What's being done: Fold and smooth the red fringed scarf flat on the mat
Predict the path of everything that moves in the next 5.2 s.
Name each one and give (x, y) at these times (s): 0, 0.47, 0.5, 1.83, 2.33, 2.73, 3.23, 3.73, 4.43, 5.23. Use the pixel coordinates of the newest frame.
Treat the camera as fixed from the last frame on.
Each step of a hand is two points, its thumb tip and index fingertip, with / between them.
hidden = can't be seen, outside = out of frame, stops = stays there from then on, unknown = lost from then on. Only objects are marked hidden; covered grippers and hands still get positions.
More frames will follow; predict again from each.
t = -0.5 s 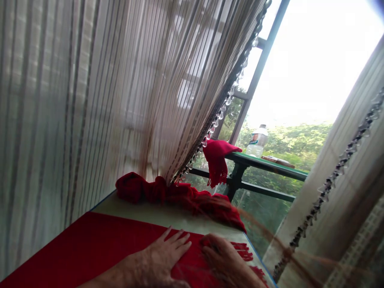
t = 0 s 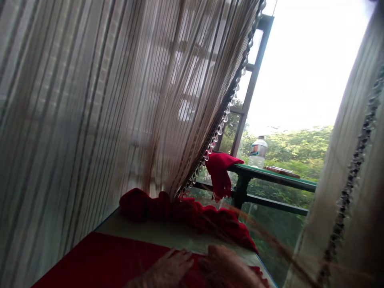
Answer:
left hand: outside/(200, 264) outside/(200, 261) outside/(200, 261) outside/(202, 272) outside/(203, 272) unknown

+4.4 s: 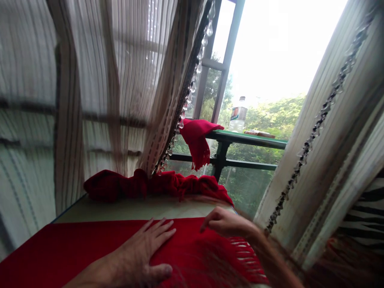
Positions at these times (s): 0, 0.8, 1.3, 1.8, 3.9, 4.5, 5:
right hand: (213, 231)/(203, 237) (218, 238)/(219, 245) (215, 238)/(214, 246) (227, 240)/(221, 248) unknown

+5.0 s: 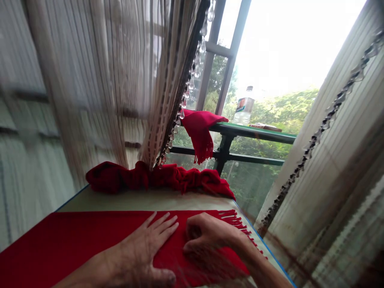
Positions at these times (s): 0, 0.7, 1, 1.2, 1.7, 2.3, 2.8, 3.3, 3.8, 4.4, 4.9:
left hand: (172, 282)/(180, 226) outside/(179, 226) outside/(180, 225) outside/(180, 226) outside/(180, 226) (174, 254)/(174, 218) (175, 257)/(173, 218) (176, 269)/(177, 223) (179, 272)/(181, 225) (183, 257)/(181, 218) (178, 258)/(180, 221)
right hand: (186, 255)/(191, 243) outside/(197, 263) (194, 285)/(199, 264) (196, 276)/(204, 264) (191, 282)/(200, 268) (180, 234)/(173, 213) (173, 242)/(172, 214) (176, 243)/(174, 213) (178, 239)/(174, 213) (174, 231)/(172, 207) (175, 229)/(177, 206)

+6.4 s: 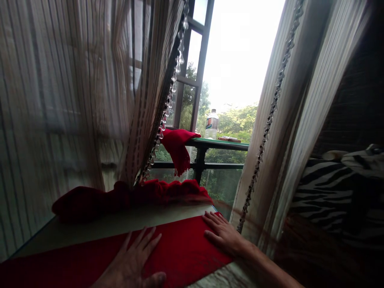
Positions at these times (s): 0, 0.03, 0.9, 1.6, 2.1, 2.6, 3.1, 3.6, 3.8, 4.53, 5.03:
red fringed scarf: (132, 258) (133, 258) (119, 268) stops
left hand: (164, 277)/(161, 235) (165, 276)/(161, 235) (164, 276)/(161, 235) (161, 269)/(159, 234) (163, 272)/(159, 235) (161, 269)/(157, 234) stops
right hand: (205, 232)/(202, 216) (205, 232)/(202, 216) (176, 245)/(177, 223) (209, 226)/(208, 215) (178, 249)/(179, 227) (205, 233)/(204, 218) (176, 242)/(178, 223) (212, 224)/(211, 213) (194, 232)/(194, 217) unknown

